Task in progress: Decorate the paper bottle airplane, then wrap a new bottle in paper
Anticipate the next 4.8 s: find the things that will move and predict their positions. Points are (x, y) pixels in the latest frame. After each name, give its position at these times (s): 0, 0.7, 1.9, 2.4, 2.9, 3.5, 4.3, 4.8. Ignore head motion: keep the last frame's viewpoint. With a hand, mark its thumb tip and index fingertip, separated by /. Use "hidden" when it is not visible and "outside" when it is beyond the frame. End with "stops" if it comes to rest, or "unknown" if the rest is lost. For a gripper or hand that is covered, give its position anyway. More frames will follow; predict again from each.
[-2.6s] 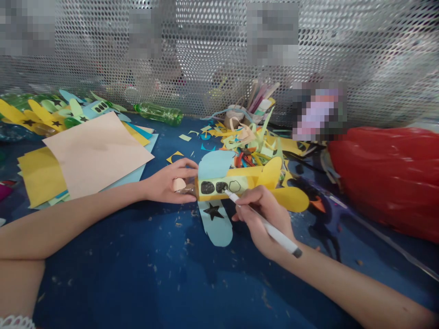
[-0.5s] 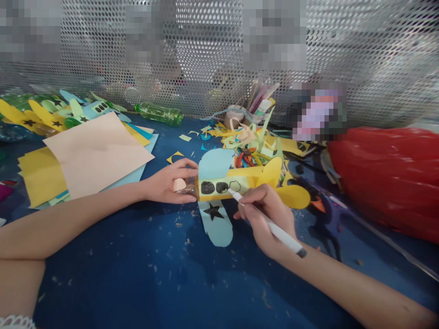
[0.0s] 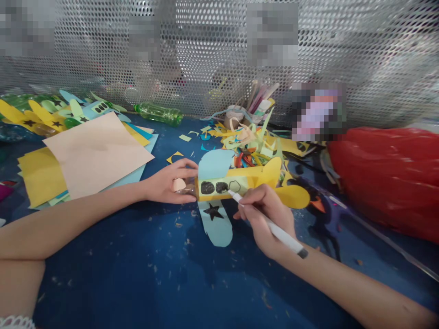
white marker pen with black tip: (268, 223) (269, 222) (267, 225) (264, 226) (263, 226) (264, 226) (262, 231) (300, 221)
right hand: (244, 202)/(243, 205) (244, 202)/(246, 204) (244, 205)/(243, 207) (241, 205)/(241, 209) (240, 205)/(240, 209) (242, 205)/(240, 207) (239, 211)/(237, 214) (286, 195)/(287, 194)

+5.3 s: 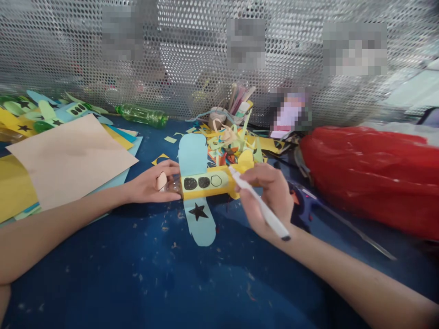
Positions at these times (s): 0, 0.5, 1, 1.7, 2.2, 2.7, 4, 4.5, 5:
white marker pen with black tip: (259, 203) (297, 214) (262, 180) (259, 176) (262, 181) stops
right hand: (242, 188)/(244, 183) (263, 183)/(265, 184) (232, 172)/(245, 181) (232, 169)/(241, 176) (234, 174)/(244, 180) (232, 175)/(243, 180) (232, 175)/(243, 180) (231, 177)/(243, 181) (230, 178)/(243, 182)

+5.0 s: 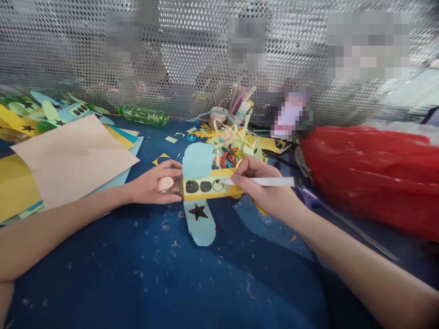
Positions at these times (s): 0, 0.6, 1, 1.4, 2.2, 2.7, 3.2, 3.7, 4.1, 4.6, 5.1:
right hand: (230, 177)/(243, 181) (228, 177)/(242, 181) (228, 178)/(240, 182) (227, 180)/(240, 182) (227, 182)/(238, 185) (229, 181)/(240, 183) (227, 181)/(240, 184) (235, 169)/(245, 177) (231, 177)/(244, 181) stops

